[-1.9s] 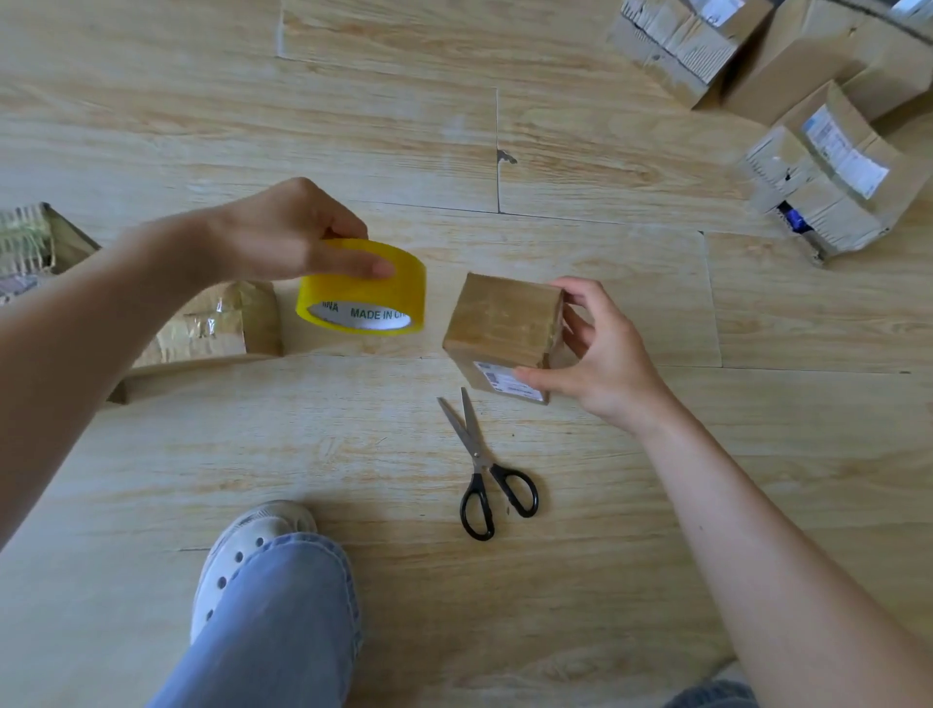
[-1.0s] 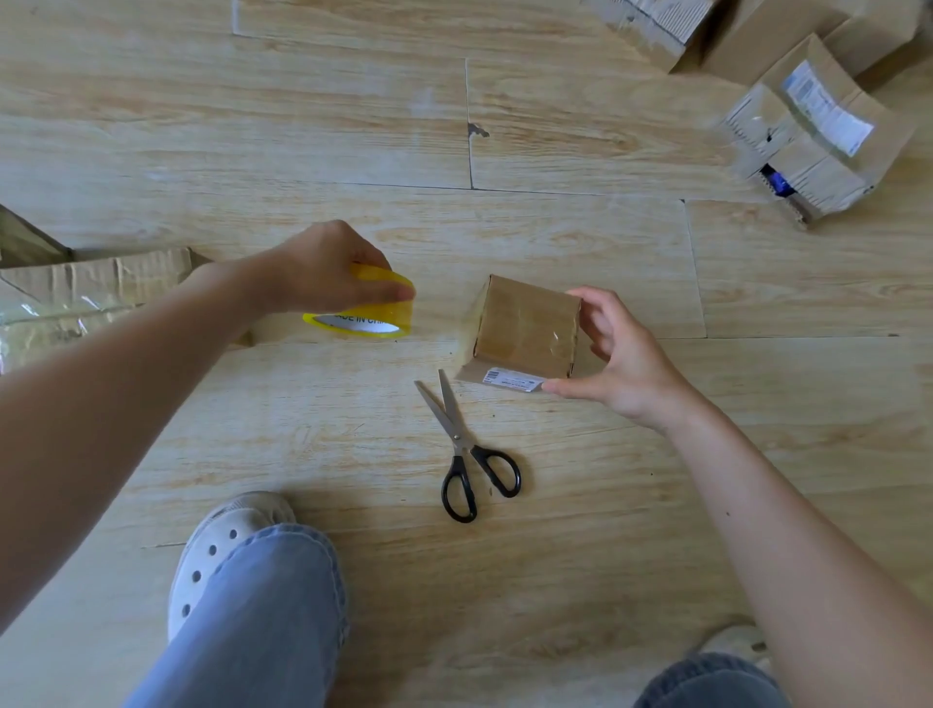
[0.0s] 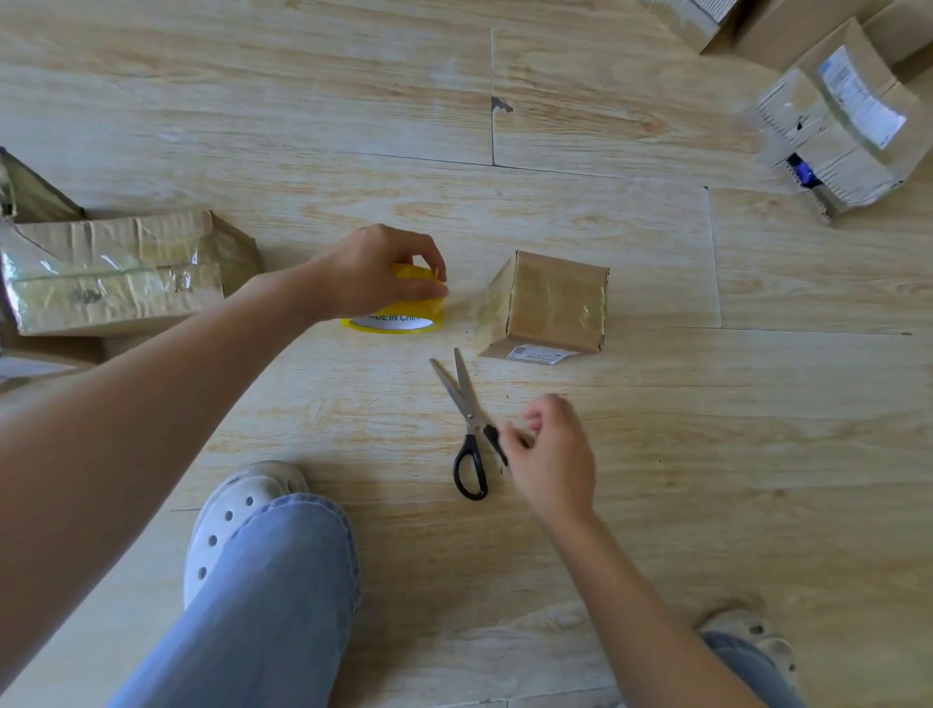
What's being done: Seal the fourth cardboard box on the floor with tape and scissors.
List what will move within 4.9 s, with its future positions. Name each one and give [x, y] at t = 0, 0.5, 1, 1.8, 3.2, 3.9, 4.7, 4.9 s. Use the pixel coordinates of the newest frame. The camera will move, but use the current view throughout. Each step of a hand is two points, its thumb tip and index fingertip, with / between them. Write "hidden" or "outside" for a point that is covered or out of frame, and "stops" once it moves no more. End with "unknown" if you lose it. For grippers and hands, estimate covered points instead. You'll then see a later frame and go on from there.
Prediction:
yellow tape roll: [395, 299] [389, 298] [387, 300] [386, 298] [403, 296] [401, 331] [370, 380] [370, 380]
black-handled scissors: [475, 422] [476, 429] [465, 415] [465, 361] [475, 357] [489, 369] [485, 371] [477, 379]
left hand: [447, 286]/[448, 279] [446, 287]/[443, 278] [442, 284]/[441, 276] [434, 287]/[434, 278] [423, 279]/[421, 279] [431, 336]/[469, 251] [484, 239]/[487, 224] [519, 297]/[523, 265]
right hand: [501, 419]/[525, 413] [475, 441]/[508, 428] [434, 423]/[450, 439] [437, 380]/[461, 406] [443, 366]/[465, 403] [459, 382]/[495, 406] [451, 392]/[501, 405] [442, 399]/[494, 407]

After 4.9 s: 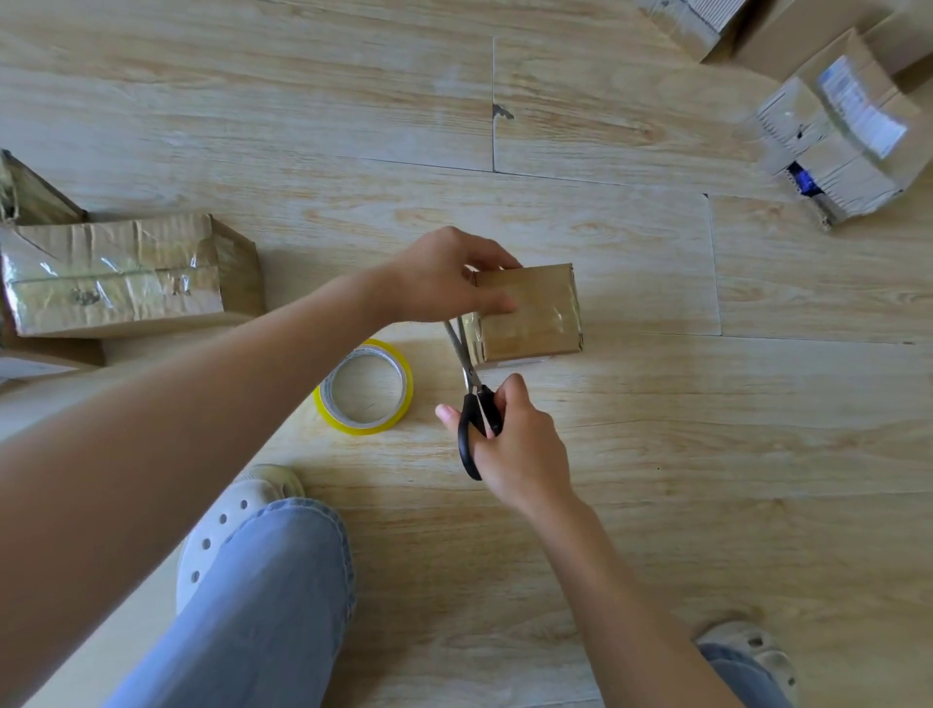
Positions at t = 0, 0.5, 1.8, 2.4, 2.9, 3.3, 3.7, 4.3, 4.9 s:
black-handled scissors: [474, 384] [427, 434] [456, 381] stops
small cardboard box: [525, 312] [531, 314] [530, 312] [507, 310] [500, 321] [515, 320] [497, 247] [101, 367] [130, 369]
left hand: [516, 303]/[521, 271] [525, 296]/[527, 267] [507, 363]/[487, 277] [515, 290]/[455, 234] [491, 313]/[467, 292] [460, 282]/[449, 281] [453, 240]/[443, 216] [30, 382]/[35, 389] [66, 390]/[88, 389]
right hand: [439, 403]/[491, 413] [393, 457]/[446, 471] [478, 390]/[480, 384] [572, 269]/[548, 284] [551, 285]/[555, 284] [558, 293]/[563, 289] [546, 238]/[566, 247] [156, 339]/[219, 342] [174, 365]/[246, 336]

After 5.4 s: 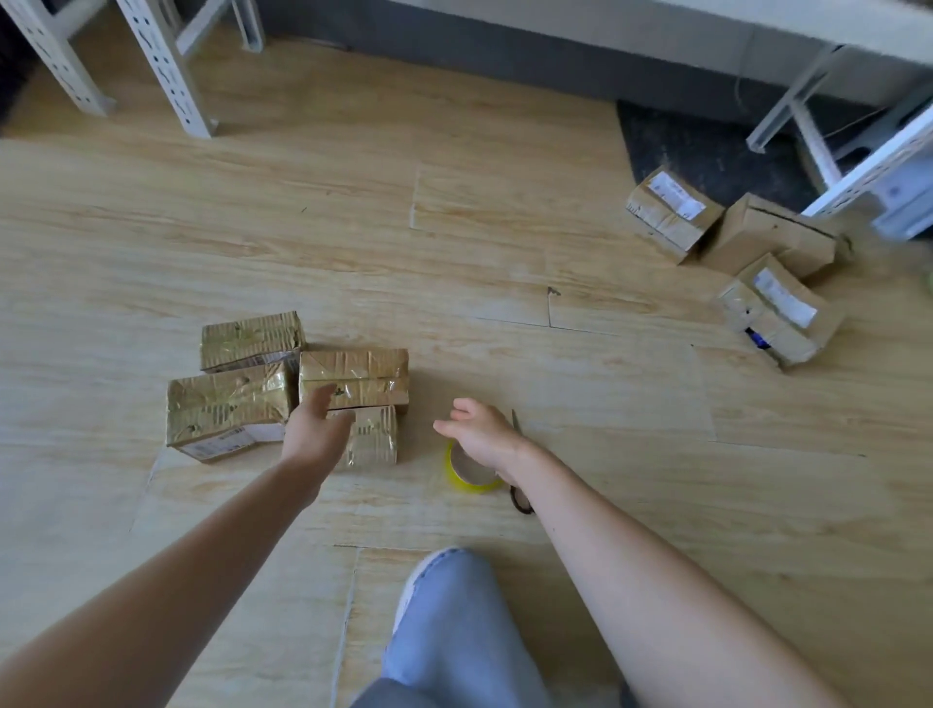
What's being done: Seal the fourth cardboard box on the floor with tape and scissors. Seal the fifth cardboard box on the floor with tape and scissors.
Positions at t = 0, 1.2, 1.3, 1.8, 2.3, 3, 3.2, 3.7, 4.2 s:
worn cardboard box with white label: [778, 309] [778, 309] [778, 309] [778, 309] [778, 309] [821, 289] [892, 244] outside outside
left hand: [348, 412]/[335, 381] outside outside outside [783, 263]/[755, 257] [788, 265]/[764, 269] [857, 222]/[827, 224] outside outside
right hand: [435, 422]/[457, 400] outside outside outside [863, 314]/[856, 335] [870, 306]/[864, 323] outside outside outside

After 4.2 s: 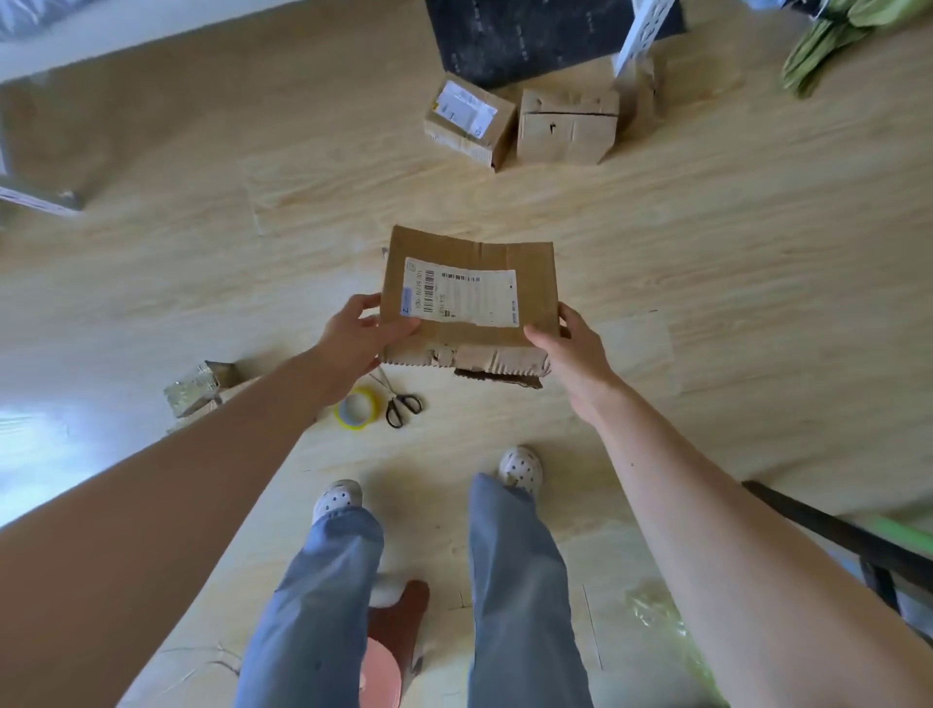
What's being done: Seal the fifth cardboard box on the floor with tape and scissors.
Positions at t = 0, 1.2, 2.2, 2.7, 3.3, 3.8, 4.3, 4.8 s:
worn cardboard box with white label: [469, 304] [418, 364] [422, 371] [428, 358] stops
left hand: [418, 321]/[396, 300] [391, 367]/[386, 347] [388, 356]/[386, 360] [392, 346]/[390, 345] [397, 355]/[397, 333] [410, 371]/[400, 334] [373, 402]/[364, 402] [365, 414]/[355, 422]
right hand: [527, 325]/[539, 301] [457, 358]/[467, 369] [439, 387]/[462, 367] [440, 373]/[475, 348] [447, 365]/[458, 340] [449, 362]/[452, 341] [400, 402]/[392, 387] [369, 407]/[371, 383]

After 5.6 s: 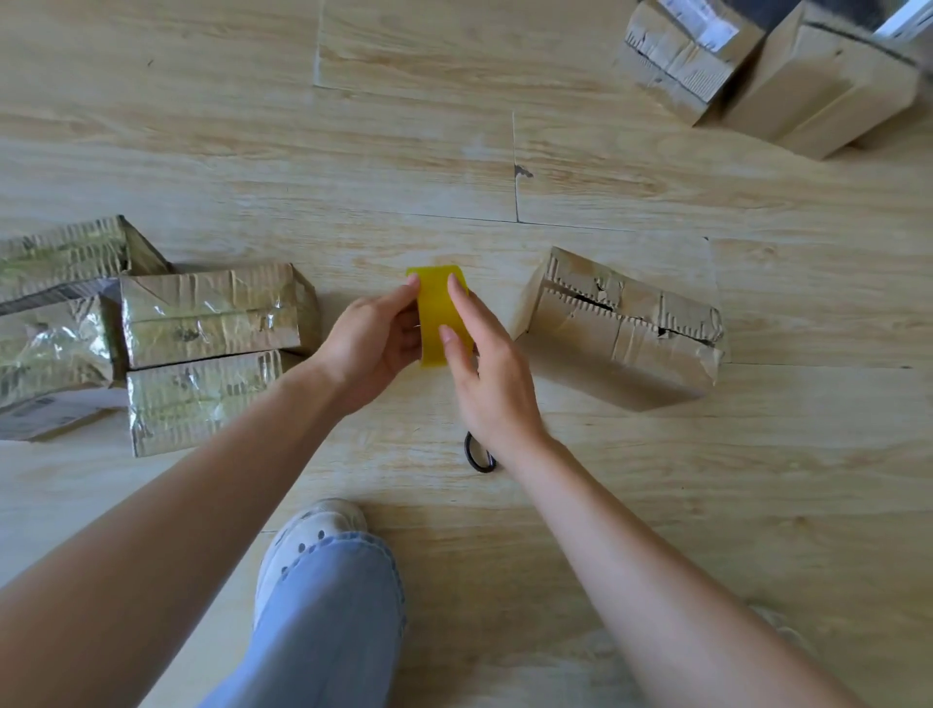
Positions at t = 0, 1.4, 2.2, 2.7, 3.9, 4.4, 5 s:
yellow tape roll: [439, 314] [462, 324] [465, 313] [484, 308] [544, 295] [574, 303] [582, 313]
left hand: [419, 280]/[451, 297] [471, 371]/[456, 257] [453, 371]/[462, 263] [480, 377]/[472, 259] [505, 351]/[543, 251] [541, 358]/[578, 244] [528, 366]/[600, 269]
right hand: [443, 327]/[455, 271] [476, 297]/[474, 261] [502, 299]/[493, 298] [523, 283]/[513, 293] [586, 296]/[576, 292] [611, 282]/[601, 241] [604, 308]/[618, 274]

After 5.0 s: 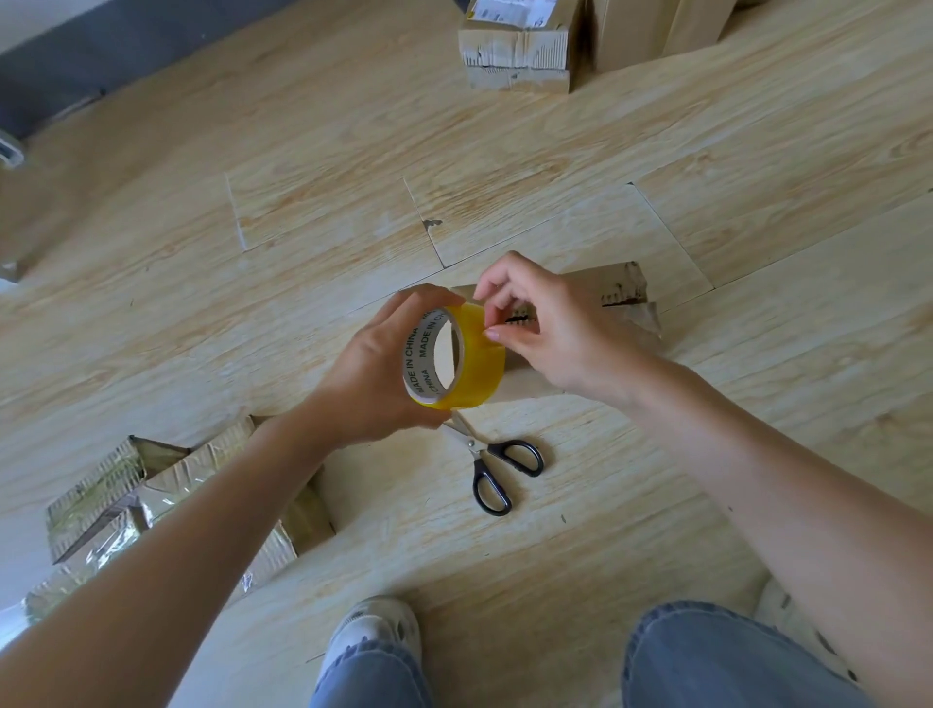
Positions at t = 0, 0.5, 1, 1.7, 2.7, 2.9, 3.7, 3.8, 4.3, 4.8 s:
yellow tape roll: [453, 355] [477, 318] [480, 312] [469, 346] [462, 344] [461, 352] [425, 344] [433, 348] [427, 345] [421, 341]
left hand: [451, 415]/[460, 303] [472, 383]/[470, 275] [479, 376]/[473, 261] [469, 404]/[473, 325] [438, 379]/[454, 342] [439, 383]/[458, 344] [392, 370]/[412, 337] [401, 372]/[423, 345] [407, 353]/[414, 350] [415, 318]/[419, 329]
right hand: [484, 334]/[477, 300] [482, 308]/[466, 304] [495, 283]/[478, 291] [516, 304]/[514, 318] [506, 294]/[495, 287] [506, 297]/[507, 305] [471, 287]/[469, 295] [477, 288]/[476, 293] [470, 302]/[479, 298] [470, 304]/[488, 290]

